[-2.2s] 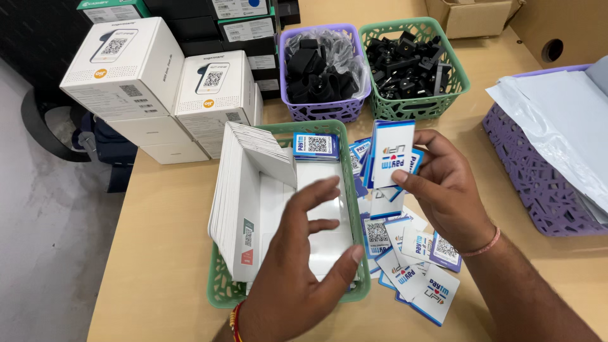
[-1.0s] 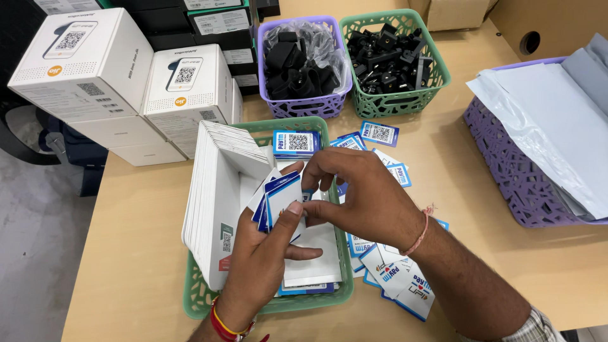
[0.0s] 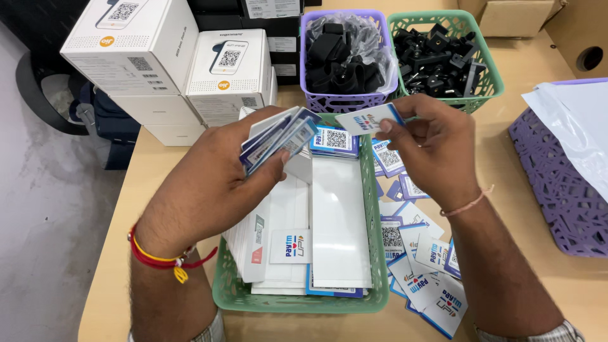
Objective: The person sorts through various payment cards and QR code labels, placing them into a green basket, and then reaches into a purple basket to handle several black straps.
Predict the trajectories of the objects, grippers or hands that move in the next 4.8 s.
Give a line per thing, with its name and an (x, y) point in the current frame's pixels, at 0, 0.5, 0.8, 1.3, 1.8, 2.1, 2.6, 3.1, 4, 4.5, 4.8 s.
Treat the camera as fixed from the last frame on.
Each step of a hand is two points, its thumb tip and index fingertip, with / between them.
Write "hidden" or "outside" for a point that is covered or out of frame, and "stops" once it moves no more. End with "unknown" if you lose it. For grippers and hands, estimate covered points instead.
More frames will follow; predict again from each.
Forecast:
bunch of Paytm QR cards: (277, 138) (299, 120) (297, 118) (288, 113) (291, 119) (287, 114) (286, 112) (289, 115) (274, 110) stops
Paytm QR card: (369, 120) (338, 139) (334, 145) (329, 142) (332, 142) (333, 141) hidden hidden hidden hidden hidden
Paytm QR card: hidden (320, 122) (315, 123) (307, 122) (318, 131) (342, 117) (329, 145) (330, 142) (335, 141) hidden hidden
Paytm QR card: hidden hidden hidden hidden hidden hidden (305, 113) (310, 117) (345, 106) (327, 141) (327, 140)
left hand: (287, 156)/(296, 126) (311, 130)/(319, 102) (309, 129)/(317, 119) (303, 126)/(308, 115) (310, 135)/(300, 116) (305, 120)/(306, 99) (304, 117)/(305, 97) (309, 124)/(308, 99) (300, 108)/(303, 98) (304, 114)/(304, 98) (297, 112)/(297, 88)
right hand: (384, 122)/(385, 118) (359, 151)/(348, 142) (336, 157)/(351, 153) (338, 161)/(328, 152) (333, 154)/(332, 125) (354, 117)/(360, 103) (362, 156)/(340, 148) (344, 161)/(337, 149) (361, 122)/(353, 86) (339, 158)/(330, 140) (338, 170)/(319, 151)

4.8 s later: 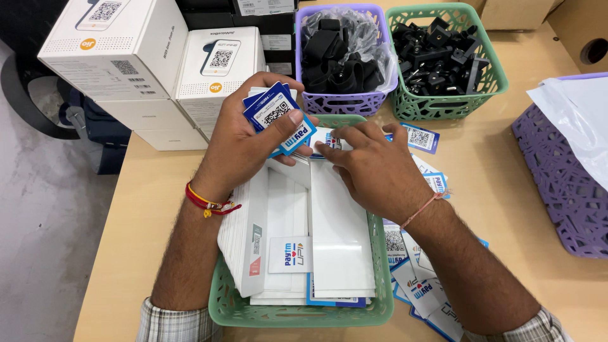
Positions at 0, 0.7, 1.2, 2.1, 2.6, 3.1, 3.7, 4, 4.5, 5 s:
bunch of Paytm QR cards: (276, 114) (280, 119) (276, 124) (292, 125) (284, 114) (296, 122) (287, 114) (293, 115) (295, 119) (321, 146)
Paytm QR card: hidden (337, 129) (331, 177) (336, 176) hidden hidden hidden hidden hidden hidden
Paytm QR card: hidden hidden (278, 128) (345, 128) (330, 173) (331, 177) (336, 178) hidden hidden hidden
Paytm QR card: hidden hidden hidden hidden hidden (313, 127) (352, 142) (329, 174) (330, 176) (334, 178)
left hand: (299, 112)/(299, 87) (301, 113)/(308, 100) (289, 109)/(296, 88) (315, 137)/(314, 112) (275, 110)/(302, 93) (306, 128)/(311, 117) (292, 108)/(313, 96) (302, 115)/(314, 104) (306, 120)/(311, 111) (323, 155)/(329, 147)
right hand: (341, 172)/(322, 152) (351, 140)/(359, 134) (348, 193)/(345, 180) (352, 140)/(361, 137) (337, 186)/(337, 181) (332, 190)/(329, 175) (363, 149)/(372, 149) (338, 183)/(339, 180) (336, 197)/(339, 188) (330, 168)/(334, 157)

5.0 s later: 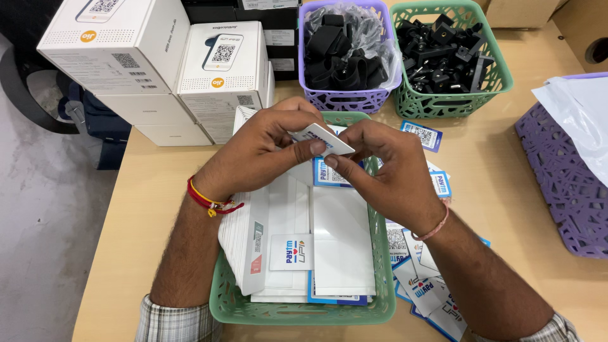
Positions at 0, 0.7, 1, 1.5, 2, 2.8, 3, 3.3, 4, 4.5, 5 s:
bunch of Paytm QR cards: (321, 140) (332, 170) (337, 171) (337, 171) (337, 171) (337, 171) (337, 171) (337, 171) hidden hidden hidden
bunch of blue Paytm QR cards: hidden hidden hidden (392, 149) (383, 157) (381, 155) (381, 153) (408, 113) (320, 148) (289, 104) (293, 110)
Paytm QR card: hidden hidden hidden hidden hidden hidden hidden (414, 108) (356, 130) (332, 170) (330, 174)
left hand: (323, 149)/(329, 141) (320, 133)/(314, 107) (319, 136)/(315, 110) (323, 135)/(320, 114) (322, 135)/(319, 114) (318, 137)/(316, 114) (319, 139)/(317, 116) (323, 143)/(323, 112) (323, 159)/(332, 144) (302, 108)/(306, 87) (309, 116)/(309, 97)
right hand: (330, 163)/(335, 151) (344, 187)/(342, 181) (346, 173)/(345, 165) (381, 182)/(396, 126) (376, 179)/(382, 146) (375, 184)/(387, 151) (372, 176)/(377, 145) (395, 110)/(404, 96) (346, 136)/(344, 131) (342, 176)/(337, 167) (329, 200)/(331, 175)

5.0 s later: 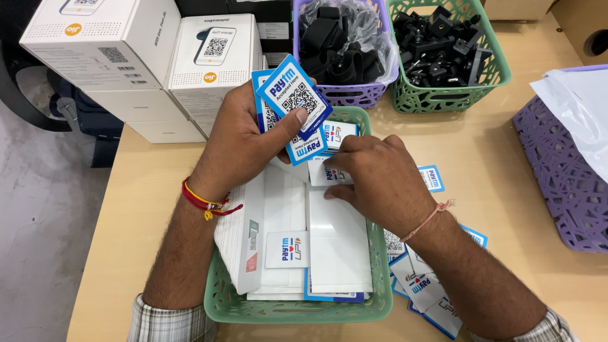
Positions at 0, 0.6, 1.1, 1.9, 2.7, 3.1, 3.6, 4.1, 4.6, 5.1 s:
bunch of blue Paytm QR cards: (290, 106) (298, 127) (285, 109) (289, 113) (291, 114) (283, 106) (302, 120) (358, 131) (331, 168) (335, 167)
Paytm QR card: (295, 97) (326, 124) (346, 165) (329, 164) (335, 172) hidden hidden hidden hidden hidden
Paytm QR card: hidden hidden (298, 124) (303, 128) (334, 136) (328, 162) (332, 167) (334, 171) hidden hidden
left hand: (306, 112)/(306, 93) (326, 149)/(316, 124) (314, 119)/(302, 102) (317, 123)/(308, 100) (316, 121)/(313, 118) (288, 90)/(297, 96) (301, 110)/(311, 110) (323, 133)/(304, 119) (323, 132)/(305, 127) (323, 136)/(308, 129)
right hand: (328, 198)/(329, 172) (336, 149)/(345, 120) (356, 171)/(354, 167) (347, 175)/(346, 174) (343, 154)/(350, 141) (345, 179)/(344, 175) (341, 182)/(339, 173) (361, 140)/(365, 131) (337, 191)/(331, 177) (407, 213)/(399, 152)

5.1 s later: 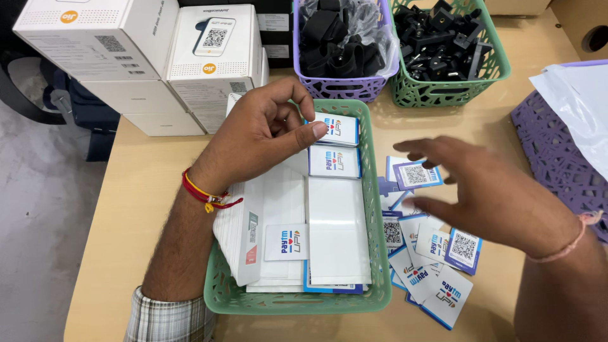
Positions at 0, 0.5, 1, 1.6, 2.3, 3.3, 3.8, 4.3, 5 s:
bunch of white and blue Paytm cards: (426, 256) (410, 234) (401, 224) (401, 206) (403, 208) (317, 138) (285, 92) (282, 94) (309, 113)
Paytm QR card: hidden hidden hidden hidden (400, 221) (347, 140) (342, 147) (327, 159) (335, 164)
Paytm QR card: hidden hidden hidden hidden hidden hidden (285, 109) (285, 109) (313, 135)
left hand: (323, 129)/(307, 123) (323, 132)/(307, 124) (323, 134)/(308, 123) (321, 137)/(308, 126) (320, 138)/(309, 125) (323, 146)/(334, 129) (280, 82)/(287, 75) (282, 83)/(289, 70) (322, 129)/(318, 80)
right hand: (406, 209)/(398, 147) (382, 255)/(386, 181) (397, 280)/(401, 181) (371, 229)/(390, 169) (389, 223)/(385, 189) (338, 136)/(341, 75) (353, 151)/(355, 144) (337, 187)/(335, 167) (326, 140)/(341, 113)

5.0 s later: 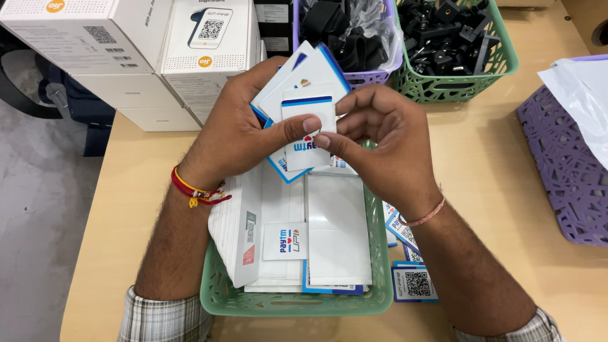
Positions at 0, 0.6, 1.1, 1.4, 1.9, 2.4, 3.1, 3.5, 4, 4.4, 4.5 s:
bunch of white and blue Paytm cards: (299, 106) (296, 110) (252, 68) (259, 69) (279, 91) (266, 74) (247, 60) (266, 67) (273, 67) (273, 76) (277, 77)
Paytm QR card: (309, 131) (337, 124) (339, 151) (326, 155) (331, 158) (331, 158) hidden hidden hidden hidden hidden
Paytm QR card: hidden hidden (270, 60) (276, 63) (306, 103) (356, 92) (327, 157) (330, 158) (330, 158) hidden hidden
Paytm QR card: hidden (292, 162) (269, 108) (273, 115) (284, 145) (288, 125) (280, 106) (292, 124) (352, 135) (324, 157) (325, 157)
left hand: (319, 124)/(314, 73) (315, 125)/(314, 90) (254, 55)/(248, 34) (260, 60)/(254, 39) (298, 98)/(286, 65) (291, 87)/(264, 44) (272, 65)/(250, 34) (294, 84)/(267, 42) (289, 84)/(278, 45) (263, 68)/(271, 57) (266, 70)/(274, 54)
right hand: (322, 136)/(339, 108) (335, 127)/(341, 105) (347, 156)/(346, 152) (332, 176)/(331, 161) (326, 139)/(332, 111) (367, 110)/(377, 108) (337, 182)/(337, 165) (311, 163)/(320, 118) (358, 143)/(355, 130) (337, 179)/(333, 166) (336, 179)/(333, 166)

